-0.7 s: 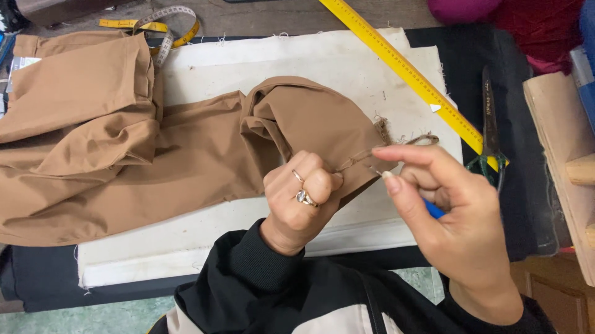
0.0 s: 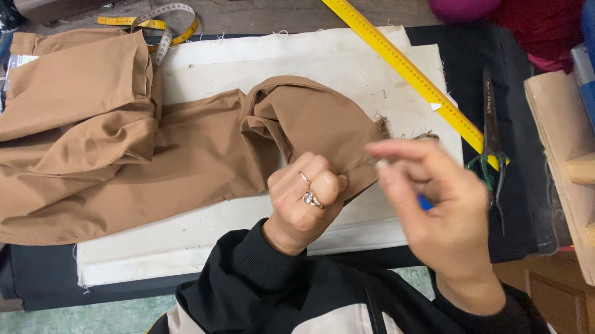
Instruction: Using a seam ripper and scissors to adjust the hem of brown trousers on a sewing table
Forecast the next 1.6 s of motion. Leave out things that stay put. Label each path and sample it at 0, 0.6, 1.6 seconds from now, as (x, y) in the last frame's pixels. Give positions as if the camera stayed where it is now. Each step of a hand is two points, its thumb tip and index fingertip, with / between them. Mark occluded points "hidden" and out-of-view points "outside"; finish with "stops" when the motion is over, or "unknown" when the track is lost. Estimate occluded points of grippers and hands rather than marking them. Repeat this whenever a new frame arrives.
right hand: (382, 170)/(374, 150) (379, 184)/(364, 166) (463, 132)/(453, 118)

